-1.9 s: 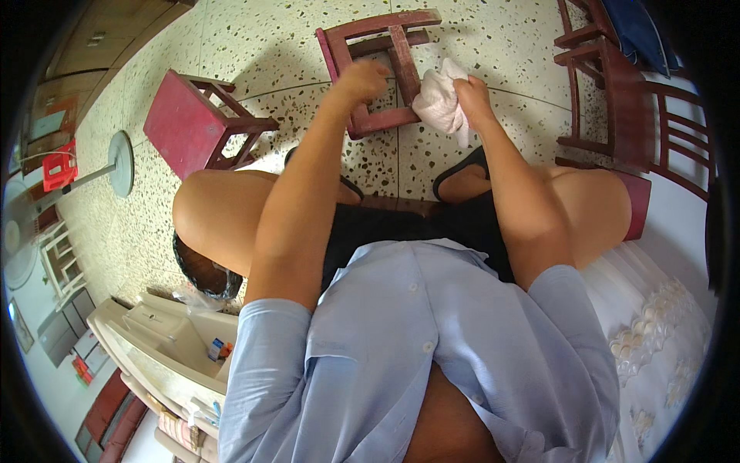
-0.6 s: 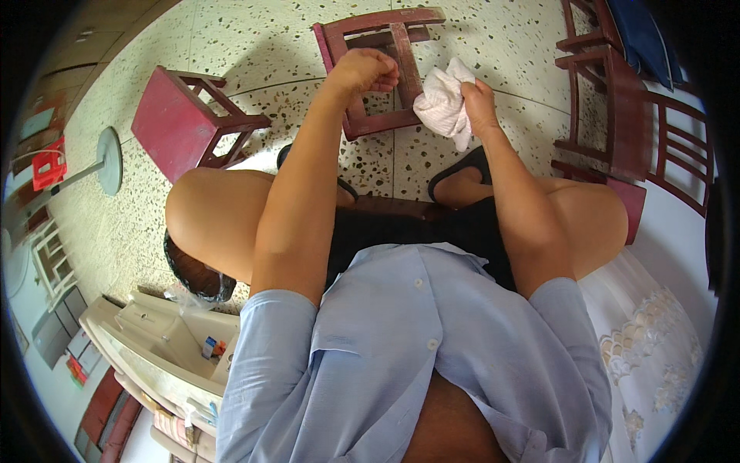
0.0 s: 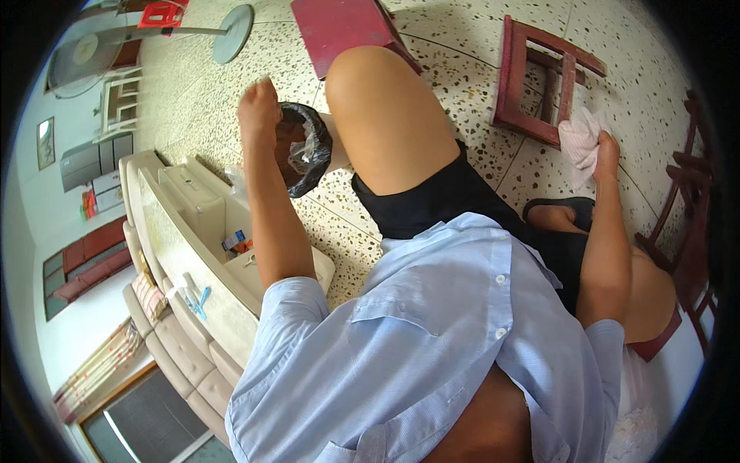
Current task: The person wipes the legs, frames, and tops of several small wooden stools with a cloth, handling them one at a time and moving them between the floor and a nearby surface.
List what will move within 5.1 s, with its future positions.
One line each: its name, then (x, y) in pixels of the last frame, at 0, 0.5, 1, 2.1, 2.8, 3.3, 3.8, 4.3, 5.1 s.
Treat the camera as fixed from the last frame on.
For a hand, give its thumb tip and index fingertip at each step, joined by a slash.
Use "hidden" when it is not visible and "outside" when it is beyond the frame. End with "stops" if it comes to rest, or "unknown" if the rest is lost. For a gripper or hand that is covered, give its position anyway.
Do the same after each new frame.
small red wooden stool: (541, 81) (541, 81) (541, 81) (541, 81) (547, 86) (550, 82) (537, 73) (528, 90) (515, 97)
pale pink cloth: (580, 144) (579, 143) (579, 142) (488, 73) (476, 51) (519, 70) (637, 118) (644, 113) (511, 75)
left hand: (267, 81)/(274, 99) (299, 148)/(297, 140) (282, 122)/(264, 105) (467, 56)/(472, 63) (486, 38)/(453, 39) (517, 44)/(517, 61) (566, 100)/(551, 102) (503, 73)/(502, 95) (488, 59)/(499, 85)
right hand: (597, 130)/(590, 132) (601, 132)/(599, 136) (598, 131)/(595, 135) (495, 104)/(493, 93) (514, 120)/(515, 114) (526, 80)/(522, 62) (660, 119)/(658, 107) (673, 116)/(669, 98) (512, 82)/(516, 77)

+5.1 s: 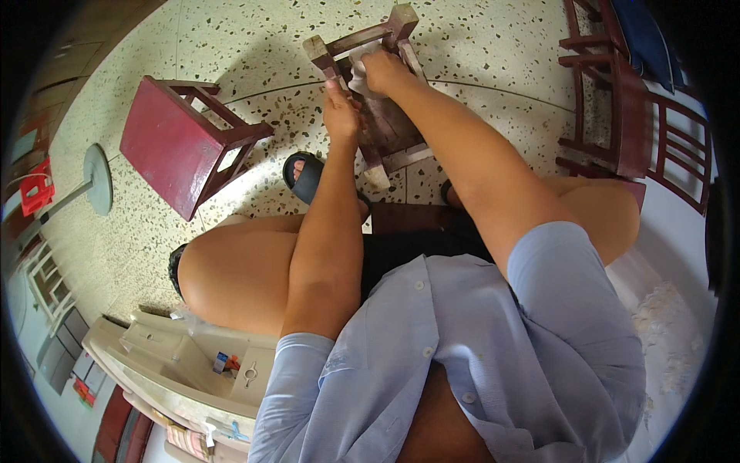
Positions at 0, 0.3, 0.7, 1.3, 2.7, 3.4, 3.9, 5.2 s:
small red wooden stool: (376, 102) (380, 99) (372, 95) (383, 97) (387, 97) (389, 99) (391, 97) (382, 76)
pale pink cloth: (361, 74) (364, 77) (386, 104) (394, 116) (369, 81) (371, 86) (396, 70) (520, 67)
left hand: (327, 80)/(353, 95) (330, 85)/(349, 105) (326, 85)/(340, 101) (337, 82)/(350, 100) (339, 81)/(353, 100) (339, 82)/(354, 102) (339, 77)/(355, 99) (398, 60)/(399, 63)
right hand: (365, 82)/(367, 72) (359, 98)/(354, 91) (380, 122)/(384, 116) (387, 118)/(391, 113) (365, 96)/(369, 94) (369, 109)/(373, 107) (390, 88)/(386, 83) (566, 74)/(539, 46)

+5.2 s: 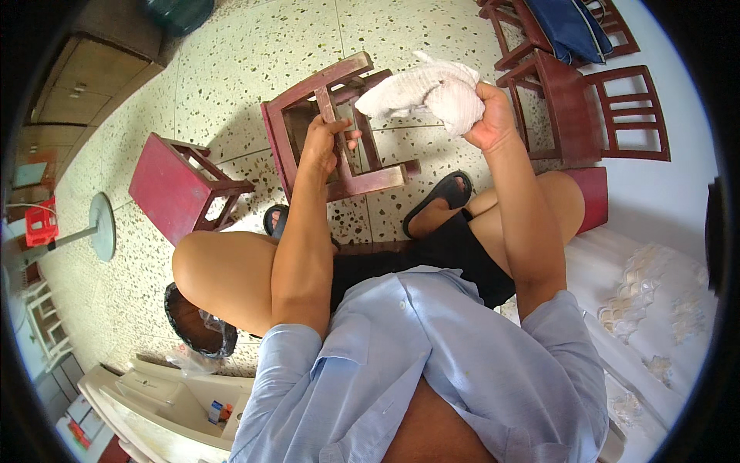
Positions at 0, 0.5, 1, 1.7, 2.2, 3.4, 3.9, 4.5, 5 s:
small red wooden stool: (330, 130) (319, 124) (335, 106) (360, 113) (390, 130) (406, 138) stops
pale pink cloth: (428, 93) (460, 64) (473, 61) (461, 58) (447, 71) (394, 68) (360, 127) (396, 122) (375, 121)
left hand: (339, 114)/(341, 116) (358, 126)/(345, 120) (379, 127)/(369, 116) (411, 170)/(396, 132) (441, 178)/(423, 162) (328, 134)/(345, 127) (314, 119)/(328, 118) (365, 103)/(360, 103) (360, 131)/(351, 112)
right hand: (465, 83)/(440, 70) (507, 60)/(480, 45) (523, 70)/(499, 44) (505, 59)/(482, 42) (476, 69)/(461, 47) (393, 81)/(391, 60) (367, 140)/(364, 130) (440, 81)/(422, 86) (437, 91)/(465, 92)

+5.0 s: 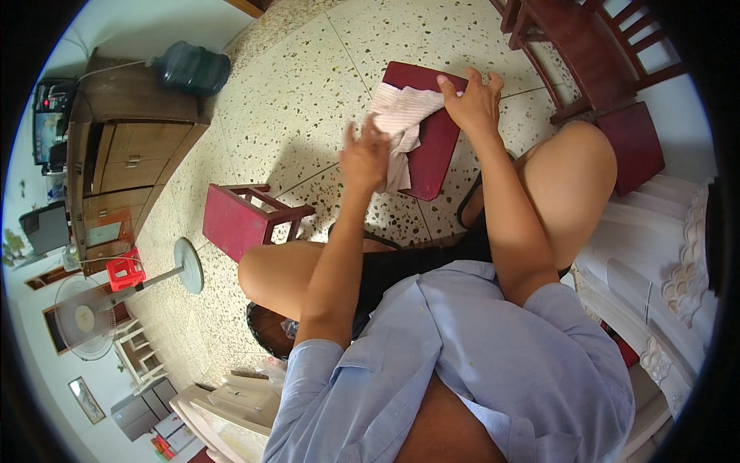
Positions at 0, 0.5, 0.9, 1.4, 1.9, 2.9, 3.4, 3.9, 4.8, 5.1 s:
small red wooden stool: (423, 131) (423, 131) (423, 131) (423, 131) (423, 131) (423, 131) (423, 131) (415, 141) (386, 154) (388, 153)
pale pink cloth: (399, 125) (420, 83) (386, 144) (417, 83) (390, 140) (381, 156) (399, 92) (413, 87) (340, 176) (340, 152)
left hand: (387, 138)/(375, 122) (417, 67)/(393, 59) (380, 150)/(366, 159) (411, 66)/(394, 72) (377, 133)/(376, 144) (377, 152)/(373, 164) (402, 72)/(390, 79) (422, 75)/(406, 76) (314, 134)/(317, 156) (324, 113)/(321, 131)
right hand: (441, 80)/(473, 70) (439, 88)/(471, 77) (440, 91)/(472, 78) (440, 94)/(468, 78) (436, 93)/(463, 78) (429, 96)/(455, 77) (431, 100)/(451, 78) (427, 98)/(450, 64) (423, 114)/(438, 115) (423, 113)/(444, 107)

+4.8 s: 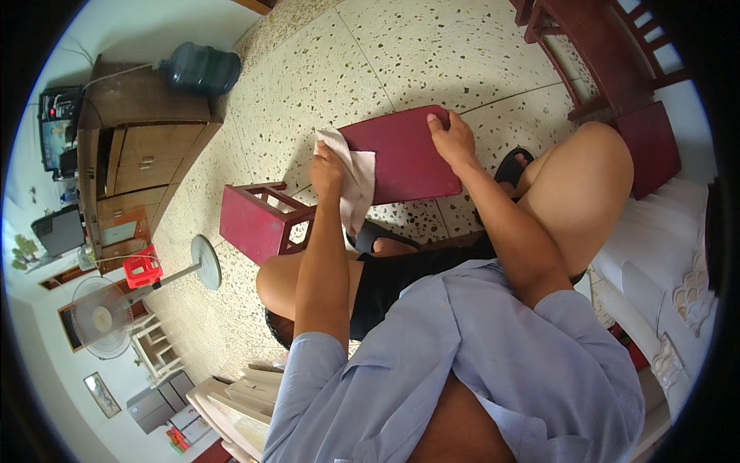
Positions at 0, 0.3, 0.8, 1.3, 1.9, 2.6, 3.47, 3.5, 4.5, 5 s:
small red wooden stool: (395, 157) (397, 156) (410, 162) (402, 157) (399, 157) (393, 154) (376, 148) stops
pale pink cloth: (350, 179) (349, 156) (419, 116) (354, 155) (345, 151) (362, 196) (440, 180) (452, 178) (458, 139) (449, 90)
left hand: (321, 139)/(326, 160) (330, 118)/(329, 135) (445, 88)/(431, 98) (352, 116)/(346, 129) (325, 128)/(331, 142) (334, 201)/(346, 199) (452, 166)/(465, 164) (453, 163)/(467, 161) (378, 126)/(355, 111) (374, 128)/(353, 113)
right hand: (431, 115)/(447, 114) (431, 113)/(453, 106) (439, 123)/(460, 108) (431, 113)/(449, 114) (433, 110)/(451, 108) (433, 107)/(454, 107) (422, 109)/(433, 100) (420, 113)/(426, 103) (440, 121)/(456, 123) (392, 98)/(398, 94)

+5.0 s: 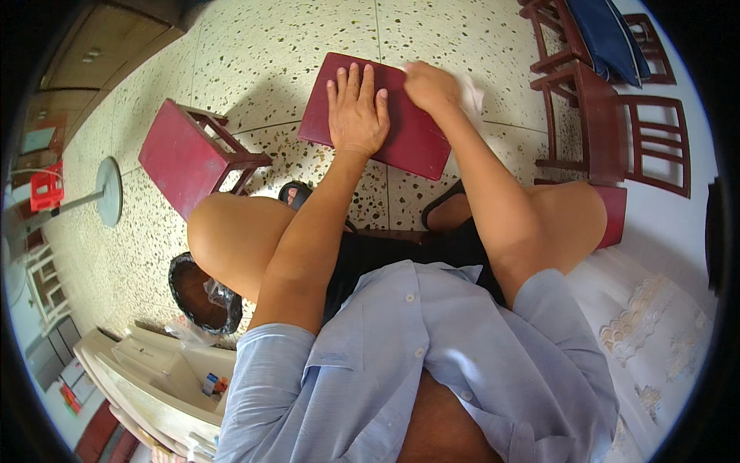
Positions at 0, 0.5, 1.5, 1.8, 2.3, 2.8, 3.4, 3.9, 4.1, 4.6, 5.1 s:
small red wooden stool: (382, 116) (383, 115) (382, 112) (395, 113) (481, 6) (611, 241) (532, 295) (525, 274) (527, 231) (502, 181) (487, 168)
pale pink cloth: (468, 95) (377, 137) (328, 141) (328, 138) (344, 43) (343, 6) (353, 41) (379, 68) (363, 70) (329, 86) (293, 86)
left hand: (385, 92)/(368, 66) (352, 81)/(344, 66) (305, 103)/(324, 106) (327, 84)/(326, 99) outside outside outside (422, 21)/(407, 23) (403, 25)/(387, 24) (369, 34)/(354, 36) (327, 35)/(313, 41)
right hand: (411, 73)/(414, 72) (365, 120)/(353, 81) (423, 89)/(460, 80) (445, 95)/(435, 106) (586, 20)/(573, 14) (672, 317)/(675, 288) (561, 341)/(556, 331) (548, 326)/(546, 316) (559, 287)/(556, 275) (544, 247)/(538, 231) (494, 318)/(494, 326)

